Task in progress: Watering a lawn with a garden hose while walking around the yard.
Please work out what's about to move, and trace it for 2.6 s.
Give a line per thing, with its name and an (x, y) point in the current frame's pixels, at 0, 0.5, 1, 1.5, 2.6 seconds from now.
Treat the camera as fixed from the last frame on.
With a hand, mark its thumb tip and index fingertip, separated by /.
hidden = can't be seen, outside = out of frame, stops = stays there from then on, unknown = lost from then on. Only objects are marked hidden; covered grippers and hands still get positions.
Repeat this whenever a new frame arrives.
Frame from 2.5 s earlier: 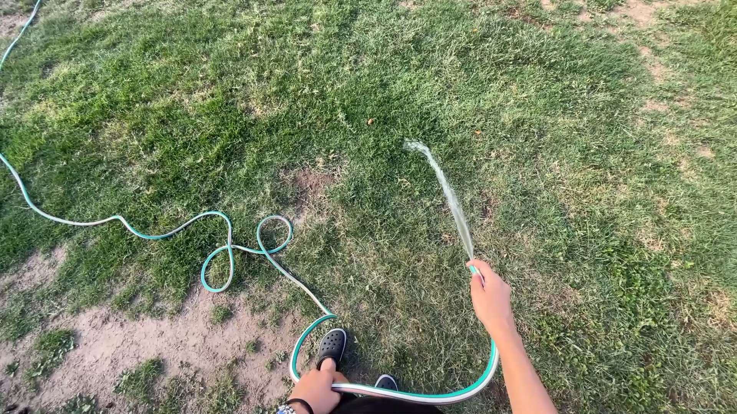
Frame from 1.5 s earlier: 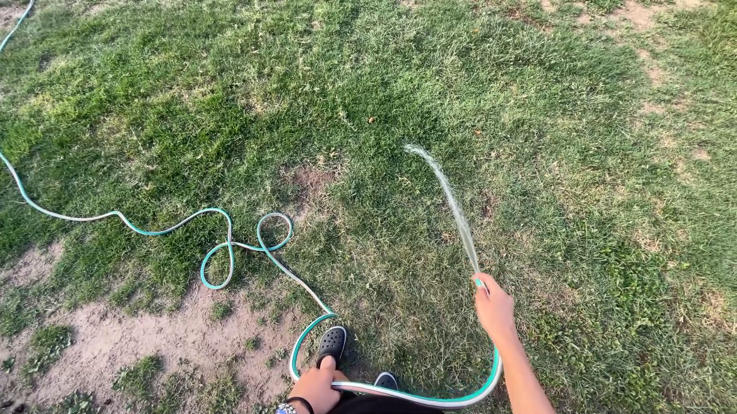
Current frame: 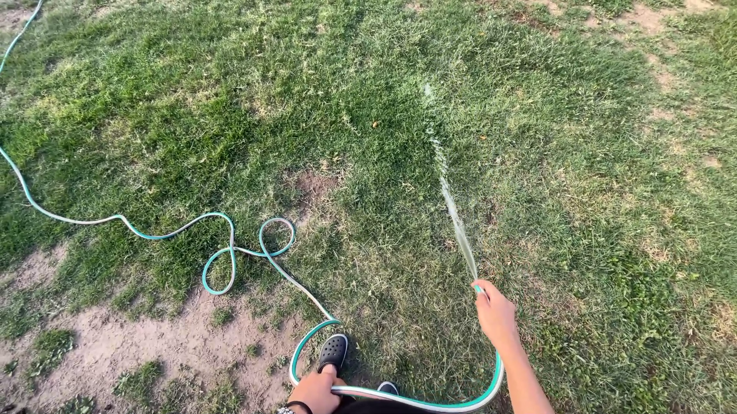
green and white garden hose: (442, 407) (443, 401) (442, 391) (446, 385) outside
right hand: (479, 294)/(470, 285) (477, 283)/(469, 272) (476, 268)/(468, 255) (508, 265)/(502, 251) (589, 343)/(580, 327)

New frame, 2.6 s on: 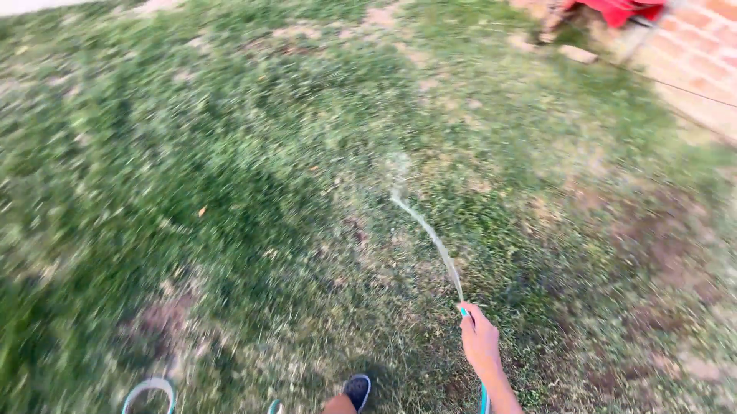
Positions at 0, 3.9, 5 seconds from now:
green and white garden hose: (484, 398) (511, 282) (499, 369)
right hand: (468, 319)/(456, 308) (516, 220)/(512, 230) (538, 266)/(526, 275)

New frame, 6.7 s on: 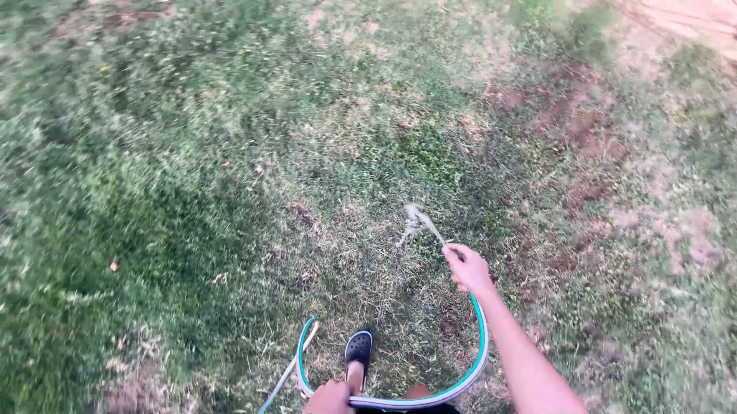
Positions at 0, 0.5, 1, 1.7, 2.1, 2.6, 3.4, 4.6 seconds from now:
green and white garden hose: (443, 397) outside outside outside outside outside outside outside
left hand: (349, 411)/(350, 404) outside outside outside outside outside outside outside
right hand: (444, 250)/(443, 246) (455, 305)/(452, 301) (479, 349)/(469, 354) outside outside outside outside outside

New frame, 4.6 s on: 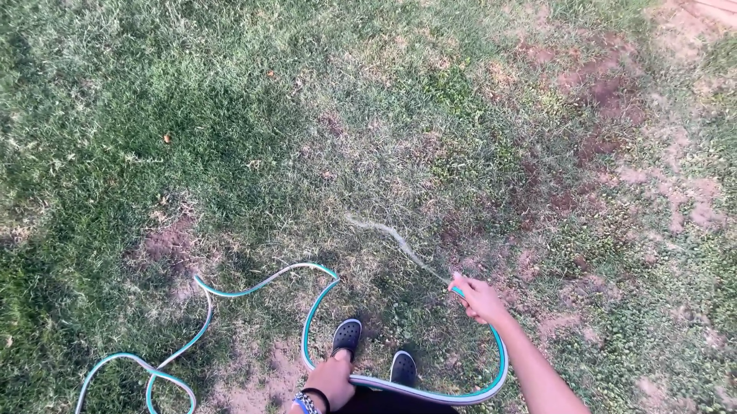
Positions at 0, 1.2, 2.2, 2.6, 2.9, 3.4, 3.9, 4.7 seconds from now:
green and white garden hose: (456, 400) outside outside outside outside outside outside outside
left hand: (345, 382)/(347, 368) (334, 396)/(329, 386) outside outside outside outside outside outside
right hand: (454, 277)/(446, 291) (472, 314)/(459, 327) outside outside outside outside outside outside

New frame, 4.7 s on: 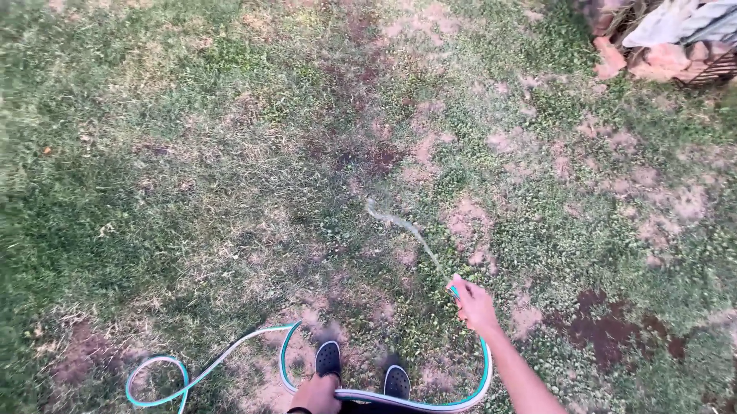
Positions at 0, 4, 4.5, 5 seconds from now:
green and white garden hose: (447, 408) (436, 367) (442, 367) (439, 395)
left hand: (332, 399)/(336, 390) (340, 400)/(340, 398) (348, 407)/(340, 400) (344, 412)/(335, 403)
right hand: (455, 277)/(445, 289) (500, 225)/(483, 225) (514, 223)/(495, 220) (471, 269)/(469, 257)

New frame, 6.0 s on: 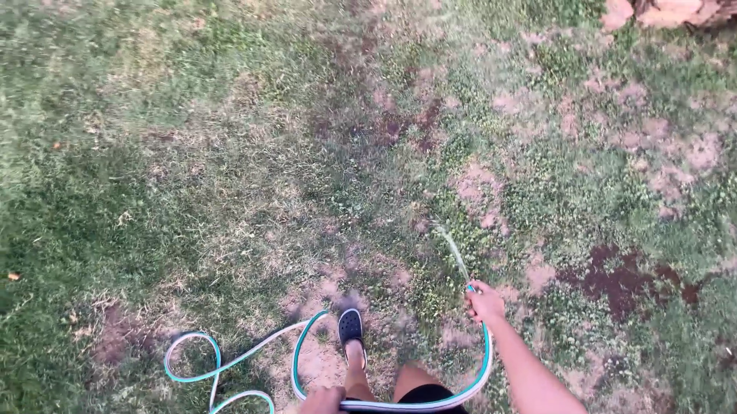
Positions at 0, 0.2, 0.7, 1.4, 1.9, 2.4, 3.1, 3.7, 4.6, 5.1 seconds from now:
green and white garden hose: (443, 402) (458, 412) outside outside outside outside outside outside outside outside
left hand: (342, 404)/(343, 400) outside/(353, 409) outside outside outside outside outside outside outside outside
right hand: (468, 291)/(465, 282) (473, 301)/(469, 290) (487, 318)/(485, 307) (455, 336)/(451, 323) (448, 324)/(442, 312) (433, 317)/(427, 303) (409, 326)/(397, 321) (399, 319)/(392, 305) (392, 329)/(382, 318) (381, 324)/(369, 314)

